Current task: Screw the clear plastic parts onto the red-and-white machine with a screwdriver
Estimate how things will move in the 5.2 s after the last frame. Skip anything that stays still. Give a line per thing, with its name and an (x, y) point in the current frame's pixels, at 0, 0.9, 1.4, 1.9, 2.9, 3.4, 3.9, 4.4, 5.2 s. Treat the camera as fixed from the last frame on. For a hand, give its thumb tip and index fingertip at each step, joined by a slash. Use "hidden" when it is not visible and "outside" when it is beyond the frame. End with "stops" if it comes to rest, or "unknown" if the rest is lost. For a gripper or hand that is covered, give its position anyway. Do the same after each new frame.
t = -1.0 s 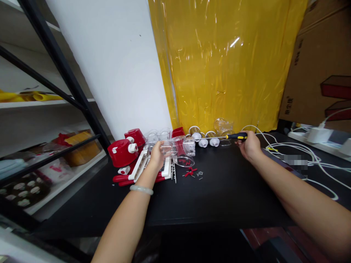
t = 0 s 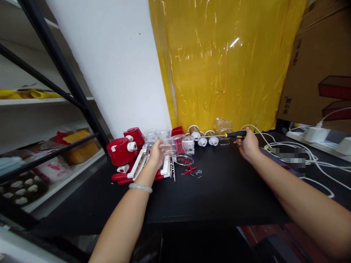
right hand: (244, 121)/(245, 130) (245, 121)/(245, 132) (244, 124)/(244, 129) (240, 127)/(244, 129) (241, 125)/(245, 129) (250, 119)/(243, 131) (239, 121)/(246, 130) (245, 125)/(244, 130) (247, 123)/(246, 131)

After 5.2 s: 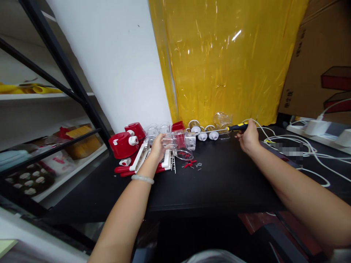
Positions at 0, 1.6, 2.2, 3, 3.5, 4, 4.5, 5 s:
clear plastic housing: (179, 140) (178, 140) (178, 141) (174, 137) (169, 135) (171, 138) stops
left hand: (166, 133)/(164, 135) (166, 132)/(163, 135) (166, 133)/(164, 135) (161, 130)/(159, 133) (154, 129)/(154, 132) (157, 134)/(156, 135) stops
right hand: (247, 116)/(245, 125) (241, 125)/(241, 123) (249, 118)/(243, 124) (240, 114)/(241, 124) unknown

